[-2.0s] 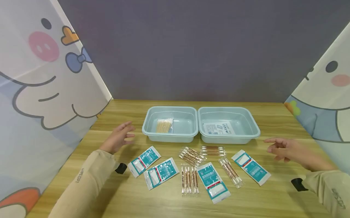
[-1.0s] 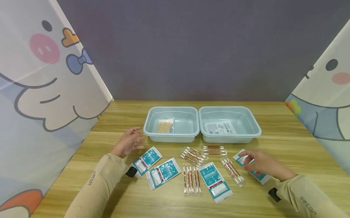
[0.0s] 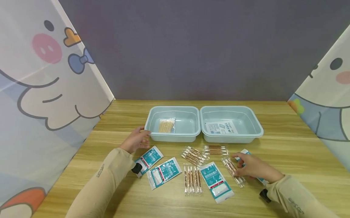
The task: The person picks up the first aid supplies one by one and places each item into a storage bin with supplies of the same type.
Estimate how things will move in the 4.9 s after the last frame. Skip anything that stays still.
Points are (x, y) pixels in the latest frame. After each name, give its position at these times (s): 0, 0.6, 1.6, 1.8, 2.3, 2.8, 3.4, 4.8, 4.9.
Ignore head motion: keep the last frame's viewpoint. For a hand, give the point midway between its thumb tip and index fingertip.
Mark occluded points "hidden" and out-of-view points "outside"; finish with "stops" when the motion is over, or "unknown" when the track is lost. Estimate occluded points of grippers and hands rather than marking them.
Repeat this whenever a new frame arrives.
clear pack of brown iodine swabs: (234, 172) (232, 173) (233, 174) (231, 173) (227, 174) (227, 172) (227, 166) (226, 154) (225, 153)
right hand: (234, 169) (232, 172) (233, 170) (232, 173) (236, 179) (232, 172) (231, 166) (231, 152) (230, 151)

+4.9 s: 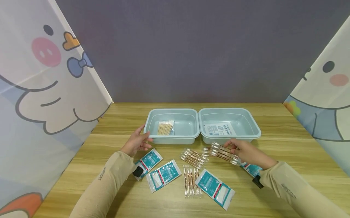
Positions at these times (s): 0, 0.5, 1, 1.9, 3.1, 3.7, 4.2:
clear pack of brown iodine swabs: (224, 154) (218, 147) (207, 142) (189, 128) (178, 118) (176, 116) (175, 116)
right hand: (229, 152) (223, 145) (211, 139) (193, 125) (181, 113) (179, 112) (178, 111)

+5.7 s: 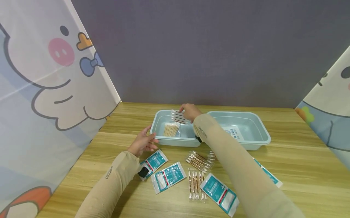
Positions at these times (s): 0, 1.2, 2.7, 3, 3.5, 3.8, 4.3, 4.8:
clear pack of brown iodine swabs: (179, 117) (183, 126) (185, 134) stops
right hand: (183, 113) (183, 120) (183, 123) (185, 126) (190, 130) (190, 137) (191, 159) (191, 169)

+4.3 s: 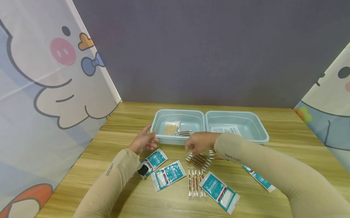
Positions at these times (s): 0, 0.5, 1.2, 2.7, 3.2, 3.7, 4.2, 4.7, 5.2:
clear pack of brown iodine swabs: (196, 183) (196, 183) (196, 183) (198, 186) (195, 183) (191, 183) (189, 179) (185, 169) (181, 160)
right hand: (190, 157) (190, 167) (191, 183) (195, 190) (193, 185) (189, 182) (188, 178) (186, 169) (181, 158)

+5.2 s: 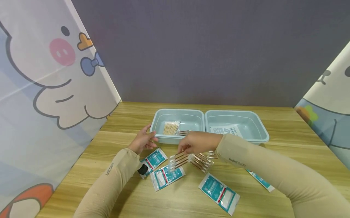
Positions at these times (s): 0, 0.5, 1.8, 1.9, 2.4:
clear pack of brown iodine swabs: (181, 159) (180, 147) (179, 122) (178, 122) (176, 117)
right hand: (181, 158) (180, 144) (183, 121) (182, 120) (180, 117)

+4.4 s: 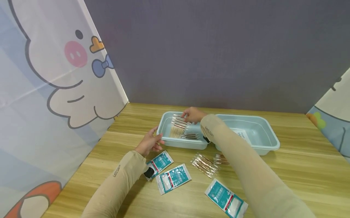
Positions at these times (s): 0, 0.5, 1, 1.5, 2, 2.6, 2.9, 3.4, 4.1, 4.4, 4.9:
clear pack of brown iodine swabs: (180, 122) (185, 129) (188, 133) stops
right hand: (183, 120) (186, 124) (187, 123) (181, 130) (182, 137) (188, 146) (191, 157) (196, 166) (206, 168) (210, 166) (209, 167)

